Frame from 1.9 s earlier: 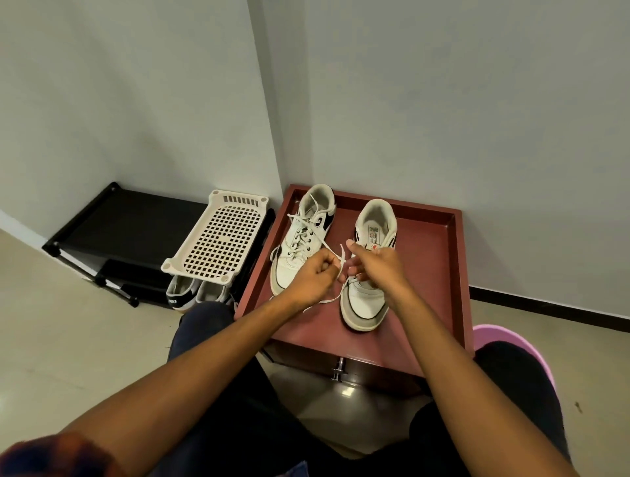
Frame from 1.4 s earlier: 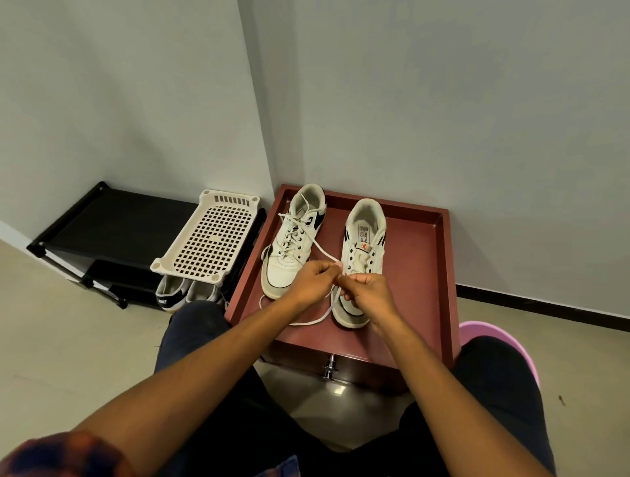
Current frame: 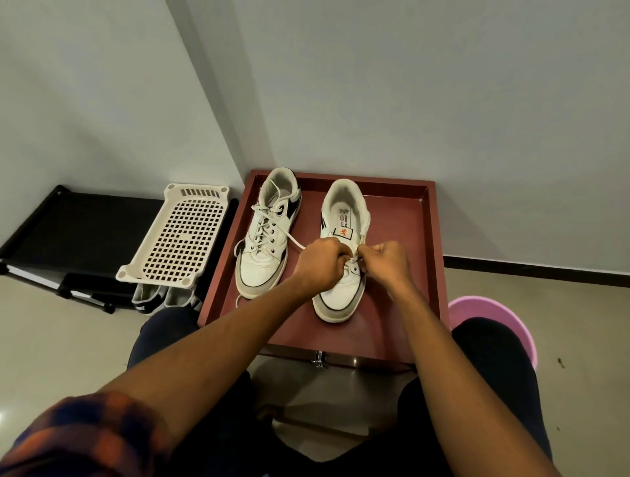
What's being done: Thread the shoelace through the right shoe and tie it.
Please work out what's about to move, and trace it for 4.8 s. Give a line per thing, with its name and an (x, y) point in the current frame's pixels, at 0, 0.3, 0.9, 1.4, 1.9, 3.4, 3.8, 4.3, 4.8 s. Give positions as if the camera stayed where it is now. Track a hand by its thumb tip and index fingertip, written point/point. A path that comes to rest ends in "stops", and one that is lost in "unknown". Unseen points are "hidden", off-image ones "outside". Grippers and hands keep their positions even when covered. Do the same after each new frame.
white shoelace: (348, 261) (350, 260) (351, 263) (350, 262) (357, 259) (370, 258) (375, 254) (388, 243) (383, 245)
left hand: (344, 255)/(350, 256) (345, 256)/(352, 256) (344, 257)/(344, 248) (361, 238)/(347, 222) (352, 243)/(344, 242) stops
right hand: (358, 248)/(362, 268) (358, 245)/(363, 267) (357, 266)/(358, 261) (372, 257)/(369, 259) (419, 224)/(423, 228) (364, 250)/(364, 265) (359, 262)/(362, 263) (427, 221)/(422, 231) (366, 256)/(369, 267)

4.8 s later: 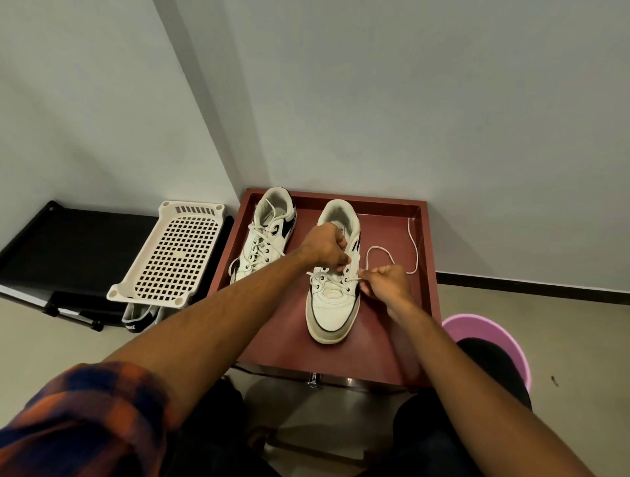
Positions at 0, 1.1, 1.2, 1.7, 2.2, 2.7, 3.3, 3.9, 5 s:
white shoelace: (377, 264) (363, 263) (335, 279) (311, 272) (305, 269) (296, 267) (308, 274) (330, 280) (332, 286)
left hand: (345, 263)/(340, 264) (323, 253)/(328, 254) (296, 254)/(300, 254) (252, 219)/(253, 229) (236, 218)/(239, 213) (284, 225)/(289, 230) (282, 301)/(281, 310) (307, 273)/(301, 284) (305, 288)/(311, 285)
right hand: (361, 274)/(363, 286) (384, 258)/(374, 255) (367, 246)/(358, 242) (291, 212)/(284, 212) (286, 215)/(280, 214) (282, 211)/(281, 225) (326, 218)/(319, 224) (297, 259)/(288, 259) (304, 274)/(303, 295)

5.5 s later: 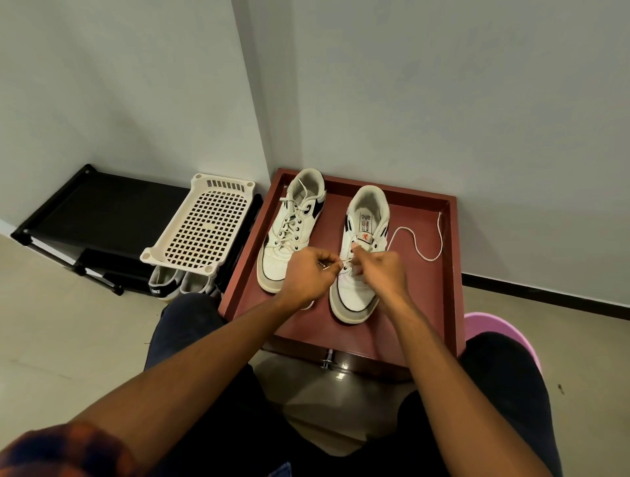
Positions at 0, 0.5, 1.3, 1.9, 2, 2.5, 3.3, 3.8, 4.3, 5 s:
white shoelace: (354, 264) (365, 257) (379, 259) (379, 258) (381, 257) (379, 262) (392, 246) (392, 248) (395, 238) (406, 225)
left hand: (340, 264)/(341, 265) (352, 253)/(354, 250) (367, 251)/(371, 251) (370, 252)/(377, 254) (371, 252)/(377, 253) (370, 237)/(373, 236) (378, 240)/(369, 237) (379, 239)/(372, 237) (377, 238)/(370, 236) (374, 238)/(371, 237)
right hand: (353, 244)/(350, 267) (372, 240)/(378, 258) (383, 245)/(377, 254) (382, 244)/(377, 252) (379, 243)/(378, 254) (384, 260)/(384, 260) (425, 211)/(426, 204) (379, 244)/(380, 252) (407, 215)/(409, 239) (435, 192)/(432, 201)

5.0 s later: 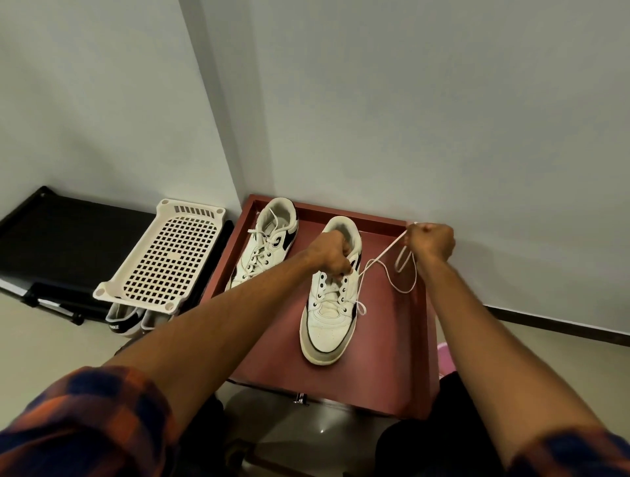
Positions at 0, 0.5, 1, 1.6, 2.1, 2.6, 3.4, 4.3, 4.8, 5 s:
white shoelace: (379, 257) (374, 266) (363, 247) (372, 263) (376, 308) (380, 313) (353, 295) (324, 282) stops
left hand: (346, 271)/(343, 270) (348, 271)/(343, 269) (346, 271)/(340, 270) (347, 272)/(338, 269) (349, 275)/(355, 259) (374, 359)/(377, 345) (329, 279)/(313, 268) (312, 277)/(315, 282) (317, 285)/(319, 288) (316, 289)/(316, 289)
right hand: (408, 223)/(404, 233) (362, 272)/(361, 280) (371, 194)/(365, 198) (392, 259)/(394, 263) (380, 358)/(373, 357) (404, 303)/(404, 311) (351, 280)/(345, 282) (331, 283)/(325, 285) (325, 284)/(325, 269) (327, 281)/(326, 264)

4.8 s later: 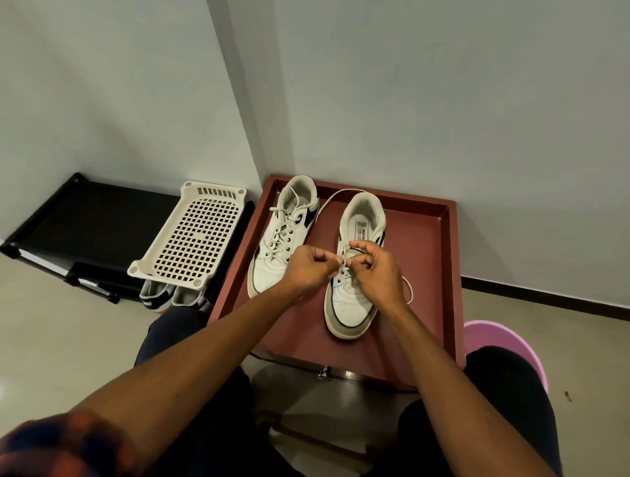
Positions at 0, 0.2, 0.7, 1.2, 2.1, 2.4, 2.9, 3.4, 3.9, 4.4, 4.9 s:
white shoelace: (345, 260) (346, 262) (326, 249) (342, 259) (337, 258) (329, 245) (332, 256) (343, 256) (359, 263) (372, 267) (378, 268)
left hand: (339, 263)/(341, 265) (338, 266)/(338, 267) (266, 221)/(276, 222) (342, 262)/(341, 253) (338, 261)/(332, 253) (304, 222)/(299, 231) (329, 239)/(327, 224) (340, 251)/(327, 257) (349, 255)/(336, 266) (341, 259)/(337, 269) (336, 257)/(325, 265)
right hand: (348, 262)/(348, 246) (349, 258)/(348, 241) (350, 252)/(361, 253) (348, 247)/(360, 253) (345, 248)/(361, 254) (345, 253)/(363, 255) (343, 252)/(362, 255) (346, 258)/(366, 259) (389, 257)/(388, 274) (392, 264)/(398, 271) (431, 246)/(426, 252)

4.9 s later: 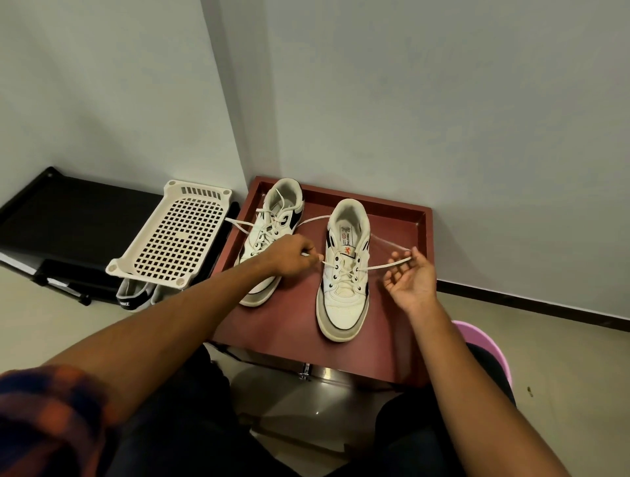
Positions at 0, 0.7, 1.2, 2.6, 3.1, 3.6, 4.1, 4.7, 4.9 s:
white shoelace: (359, 269) (379, 279) (363, 294) (369, 311) (362, 323) (358, 303) (342, 274) (336, 265) (335, 267)
left hand: (319, 257)/(309, 265) (317, 247)/(315, 239) (376, 282)/(365, 288) (337, 347)/(345, 347) (338, 323)/(341, 319) (345, 242)/(326, 233) (330, 245)/(332, 239) (321, 249)/(330, 243) (323, 248)/(333, 242)
right hand: (408, 249)/(404, 254) (408, 263)/(400, 271) (349, 314)/(343, 324) (383, 269)/(375, 270) (396, 266)/(389, 268) (353, 272)/(352, 265) (347, 261)/(343, 258) (343, 259)/(338, 256) (342, 260)/(337, 257)

